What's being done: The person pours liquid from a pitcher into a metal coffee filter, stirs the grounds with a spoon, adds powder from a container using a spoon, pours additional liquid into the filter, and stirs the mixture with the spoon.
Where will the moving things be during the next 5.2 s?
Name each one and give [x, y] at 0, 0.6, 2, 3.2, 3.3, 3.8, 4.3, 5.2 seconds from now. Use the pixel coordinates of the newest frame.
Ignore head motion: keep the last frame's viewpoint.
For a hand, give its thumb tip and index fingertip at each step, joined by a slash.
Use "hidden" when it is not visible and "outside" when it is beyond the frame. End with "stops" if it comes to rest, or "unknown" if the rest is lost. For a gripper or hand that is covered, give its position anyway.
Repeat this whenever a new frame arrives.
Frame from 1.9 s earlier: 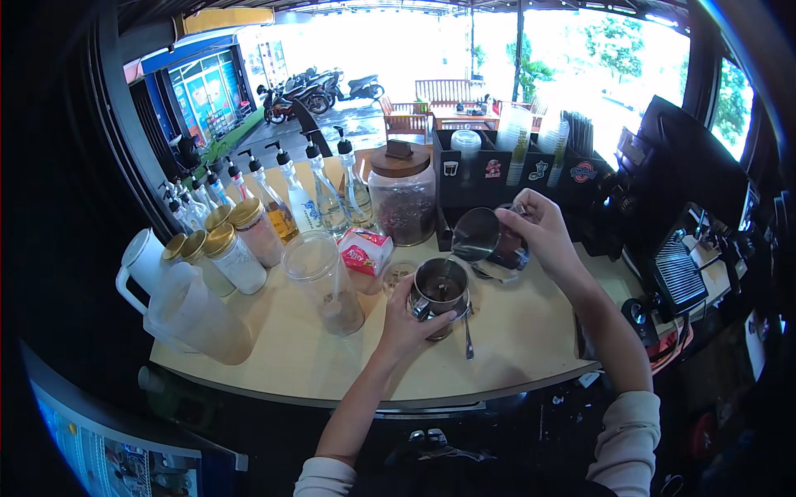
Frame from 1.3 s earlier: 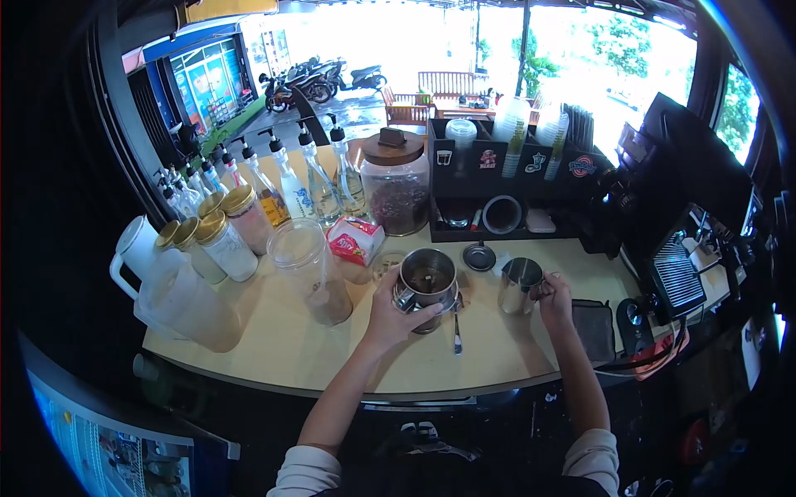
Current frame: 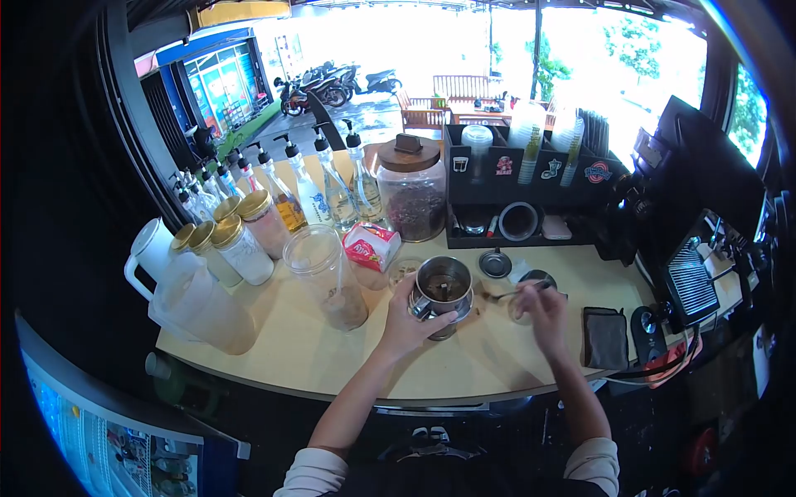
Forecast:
metal spoon: [505, 294] [457, 283] [467, 281] [462, 301] [463, 288] [478, 291] [467, 275] [473, 268]
left hand: [455, 316]/[434, 274] [456, 318]/[435, 275] [462, 312]/[429, 264] [443, 311]/[443, 243] [441, 311]/[444, 243] [441, 311]/[449, 244] [439, 310]/[446, 244] [443, 305]/[439, 241]
right hand: [528, 287]/[518, 289] [468, 286]/[459, 278] [468, 289]/[462, 279] [486, 315]/[465, 300] [487, 307]/[468, 291] [478, 305]/[471, 293] [484, 299]/[473, 283] [482, 264]/[480, 259]

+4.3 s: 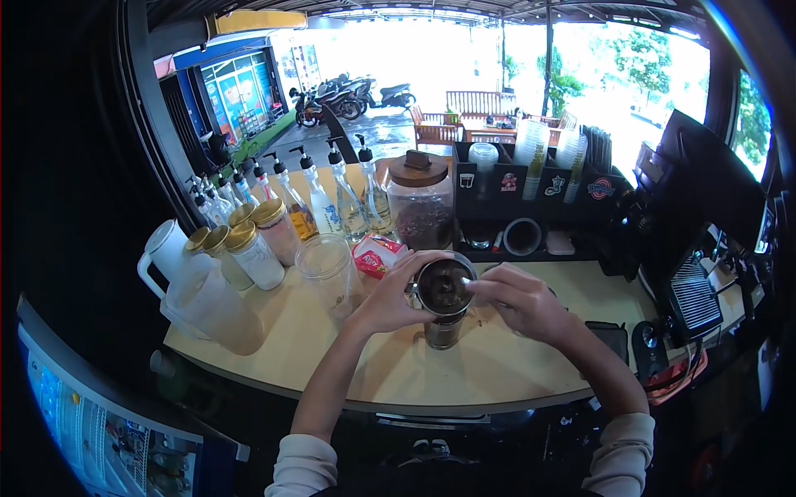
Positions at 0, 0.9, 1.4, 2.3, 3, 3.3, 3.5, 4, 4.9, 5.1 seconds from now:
left hand: [441, 318]/[448, 256] [444, 313]/[442, 253] [442, 317]/[440, 258] [454, 316]/[437, 262] [444, 316]/[437, 259] [444, 318]/[438, 260] [445, 318]/[439, 260] [451, 313]/[432, 262] [451, 312]/[440, 254] [448, 312]/[440, 253]
right hand: [482, 307]/[471, 291] [481, 275]/[479, 270] [475, 277]/[470, 276] [477, 279]/[472, 278] [469, 283]/[467, 279] [467, 280]/[465, 273] [465, 280]/[463, 274] [483, 259]/[477, 266] [477, 318]/[467, 304] [480, 314]/[467, 297]

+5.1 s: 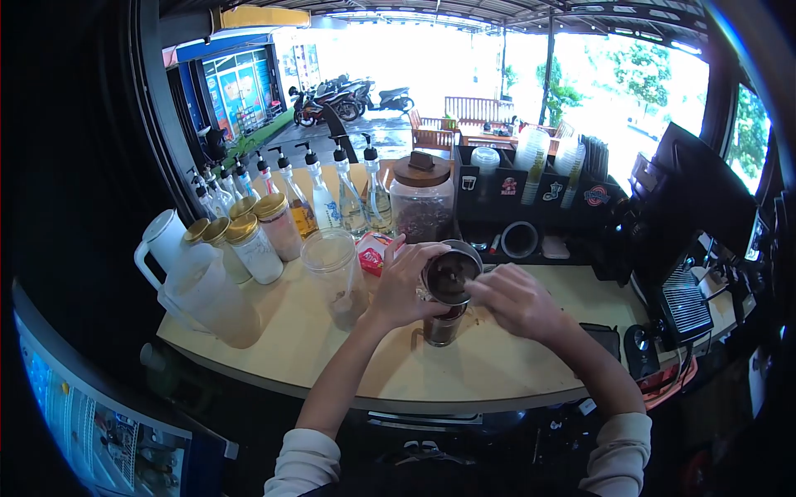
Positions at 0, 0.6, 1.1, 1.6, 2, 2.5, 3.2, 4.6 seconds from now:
right hand: [483, 308]/[473, 290] [487, 302]/[477, 285] [479, 316]/[465, 300] [468, 306]/[464, 294] [474, 296]/[469, 289] [475, 290]/[470, 285] [487, 287]/[483, 285] [491, 286]/[483, 284]

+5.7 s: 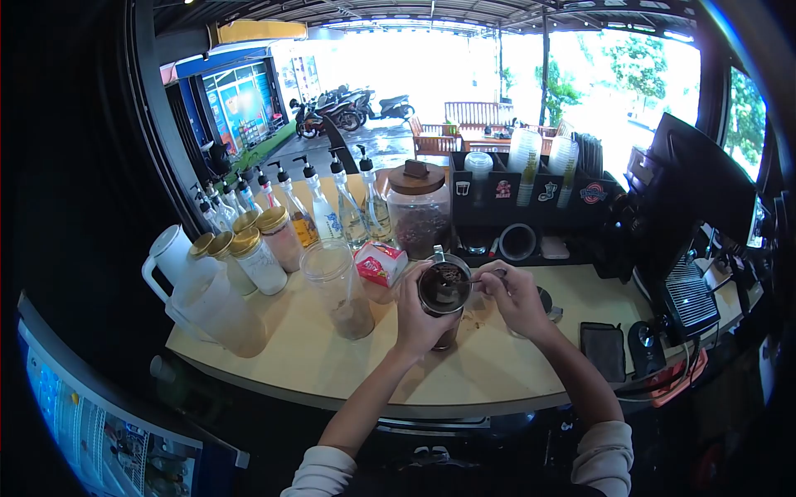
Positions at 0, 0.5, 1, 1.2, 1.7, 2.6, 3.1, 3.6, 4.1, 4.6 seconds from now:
metal spoon: [474, 281] [464, 280] [450, 274] [449, 276] [450, 276] [447, 279] [454, 282] [459, 280] [462, 272] [458, 266]
left hand: [462, 307]/[428, 265] [453, 318]/[434, 258] [458, 306]/[427, 259] [447, 315]/[432, 260] [447, 323]/[438, 263] [445, 323]/[435, 264] [447, 321]/[444, 265] [445, 311]/[439, 254] stops
right hand: [483, 276]/[476, 276] [469, 275]/[464, 278] [449, 271]/[453, 273] [447, 270]/[445, 273] [450, 267]/[455, 273] [436, 273]/[437, 272] [456, 284]/[454, 282] [461, 287]/[462, 283] [461, 272]/[462, 278] [452, 268]/[459, 270]

